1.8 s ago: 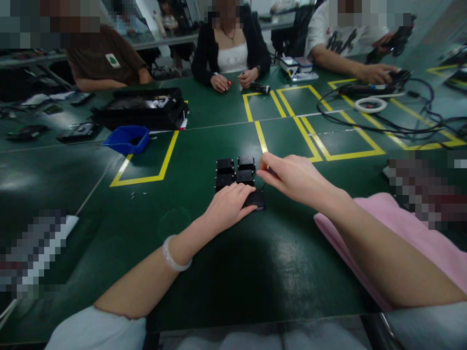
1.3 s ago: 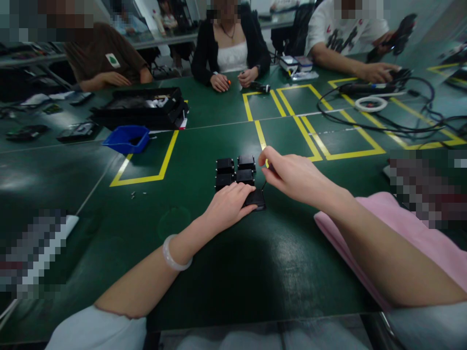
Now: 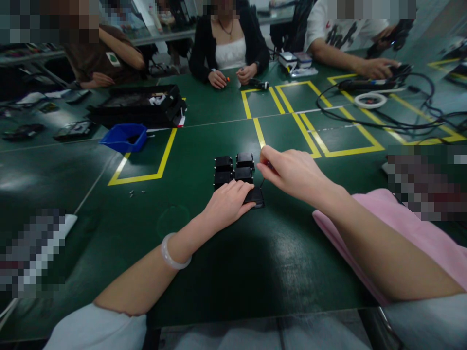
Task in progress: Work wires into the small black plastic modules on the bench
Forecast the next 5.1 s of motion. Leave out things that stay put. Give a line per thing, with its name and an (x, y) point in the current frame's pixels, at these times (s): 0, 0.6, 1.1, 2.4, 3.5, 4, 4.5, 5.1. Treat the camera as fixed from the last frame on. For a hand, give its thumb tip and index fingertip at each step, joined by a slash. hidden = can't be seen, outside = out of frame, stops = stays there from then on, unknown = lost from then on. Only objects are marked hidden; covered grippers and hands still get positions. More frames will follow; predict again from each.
right hand: (261, 164)/(263, 162) (261, 167)/(258, 162) (259, 165)/(260, 160) (256, 156)/(262, 164) (256, 166)/(259, 165) (257, 165)/(260, 164) stops

